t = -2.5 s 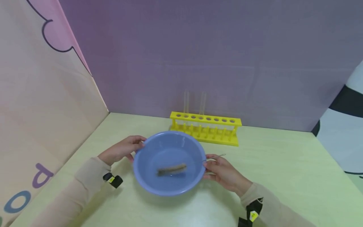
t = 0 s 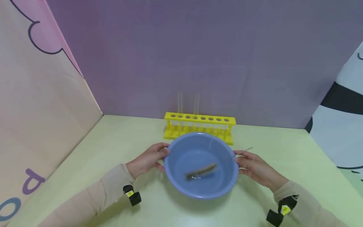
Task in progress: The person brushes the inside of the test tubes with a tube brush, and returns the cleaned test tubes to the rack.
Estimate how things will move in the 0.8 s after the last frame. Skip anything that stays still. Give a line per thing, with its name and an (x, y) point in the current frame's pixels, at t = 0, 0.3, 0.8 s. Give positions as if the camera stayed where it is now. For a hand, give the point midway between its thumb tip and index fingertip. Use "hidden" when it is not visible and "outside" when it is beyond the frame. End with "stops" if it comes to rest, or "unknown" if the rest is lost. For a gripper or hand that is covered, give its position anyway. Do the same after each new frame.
left hand: (173, 150) (171, 147) (169, 134)
right hand: (234, 157) (243, 152) (249, 148)

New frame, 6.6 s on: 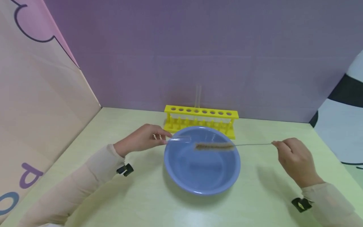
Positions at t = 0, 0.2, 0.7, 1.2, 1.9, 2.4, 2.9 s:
wire-handled tube brush: (234, 146) (234, 145) (232, 144) (231, 143) (229, 144) stops
right hand: (277, 144) (277, 143) (276, 144) (274, 146) (270, 147) (268, 148) (266, 150)

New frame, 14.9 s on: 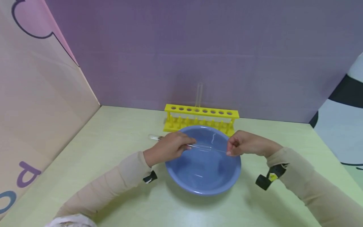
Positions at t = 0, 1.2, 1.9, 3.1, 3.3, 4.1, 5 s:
right hand: (230, 155) (221, 153) (221, 150) (226, 146) (226, 146) (228, 146) (232, 148)

